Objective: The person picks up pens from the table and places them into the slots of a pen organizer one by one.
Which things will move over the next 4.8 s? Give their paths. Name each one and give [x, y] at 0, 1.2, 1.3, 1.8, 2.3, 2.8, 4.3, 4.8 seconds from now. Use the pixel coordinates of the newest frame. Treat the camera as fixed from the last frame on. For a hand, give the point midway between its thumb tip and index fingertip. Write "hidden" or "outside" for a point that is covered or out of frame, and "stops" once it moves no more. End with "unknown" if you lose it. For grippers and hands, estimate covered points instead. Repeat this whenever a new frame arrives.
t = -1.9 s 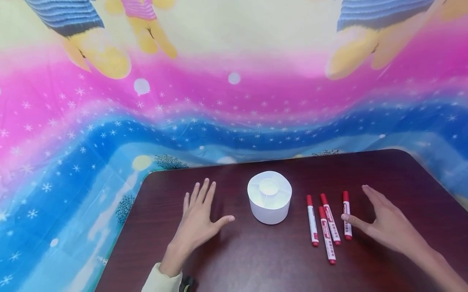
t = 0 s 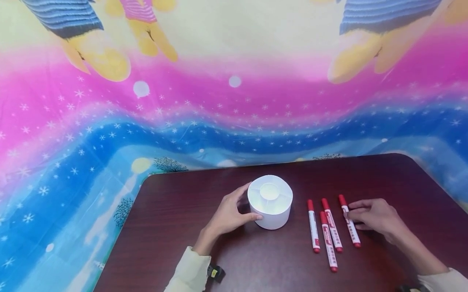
red-capped white marker: [350, 221] [328, 194] [323, 191] [308, 176] [301, 170] [294, 174] [256, 177] [256, 177]
right hand: [350, 211] [332, 186] [327, 182] [312, 169] [306, 164] [298, 169] [299, 177] [320, 183]

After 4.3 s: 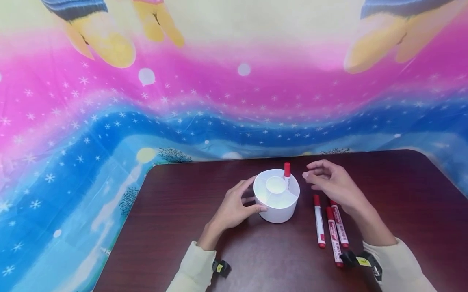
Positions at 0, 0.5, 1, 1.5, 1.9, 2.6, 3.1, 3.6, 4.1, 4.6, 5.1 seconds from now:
red-capped white marker: [340, 224] [340, 224] [340, 224] [340, 224] [340, 224] [340, 215] [333, 200] [324, 188] [310, 178] [299, 171] [300, 173]
right hand: [307, 172] [329, 179] [341, 189] [343, 204] [339, 210] [343, 206] [337, 192] [328, 179] [318, 169] [310, 165] [311, 166]

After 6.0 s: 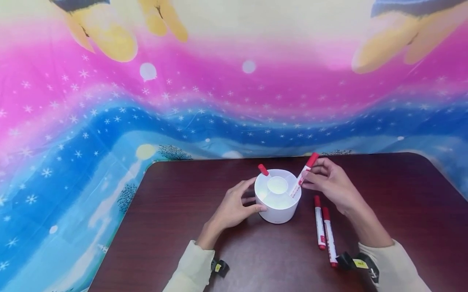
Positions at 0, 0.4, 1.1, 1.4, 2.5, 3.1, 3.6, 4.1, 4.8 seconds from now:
red-capped white marker: [303, 175] [302, 176] [264, 172] stops
red-capped white marker: [330, 237] [330, 237] [330, 237] [330, 237] [330, 237] [330, 237] [329, 238] [334, 233] [327, 198]
right hand: [307, 171] [304, 173] [314, 173] [324, 179] [336, 205] [337, 218] [330, 224] [334, 220] [330, 187]

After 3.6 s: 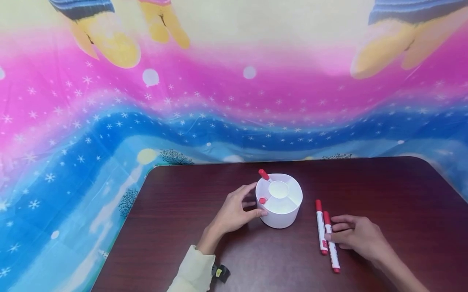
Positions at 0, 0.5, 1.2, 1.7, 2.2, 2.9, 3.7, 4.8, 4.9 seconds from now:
red-capped white marker: [331, 242] [336, 237] [329, 202] [315, 184] [312, 176] [310, 174] [306, 176] [302, 179] [302, 179]
right hand: [331, 228] [336, 224] [332, 191] [321, 173] [317, 168] [315, 167] [309, 171] [305, 174] [305, 175]

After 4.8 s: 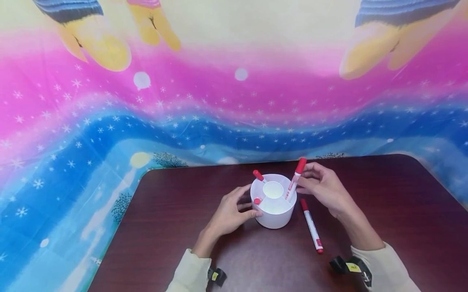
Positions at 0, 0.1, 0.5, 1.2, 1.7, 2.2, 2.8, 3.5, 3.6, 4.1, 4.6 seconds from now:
red-capped white marker: [295, 179] [296, 179] [259, 178] stops
red-capped white marker: [312, 226] [312, 226] [312, 226] [312, 226] [312, 226] [312, 226] [312, 227] [316, 216] [317, 211] [318, 183] [316, 167]
right hand: [298, 174] [298, 175] [299, 174] [309, 179] [318, 192] [319, 206] [311, 217] [316, 206] [317, 201] [321, 177] [320, 162]

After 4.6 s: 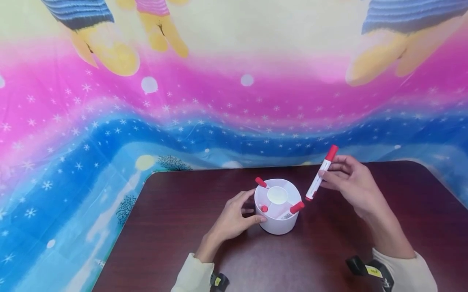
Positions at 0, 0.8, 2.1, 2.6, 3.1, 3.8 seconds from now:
red-capped white marker: [322, 173] [308, 179] [298, 183] [290, 188] stops
left hand: [266, 204] [265, 204] [265, 205] [265, 205] [266, 205] [249, 195]
right hand: [325, 168] [313, 172] [301, 177] [305, 174] [309, 173] [323, 177]

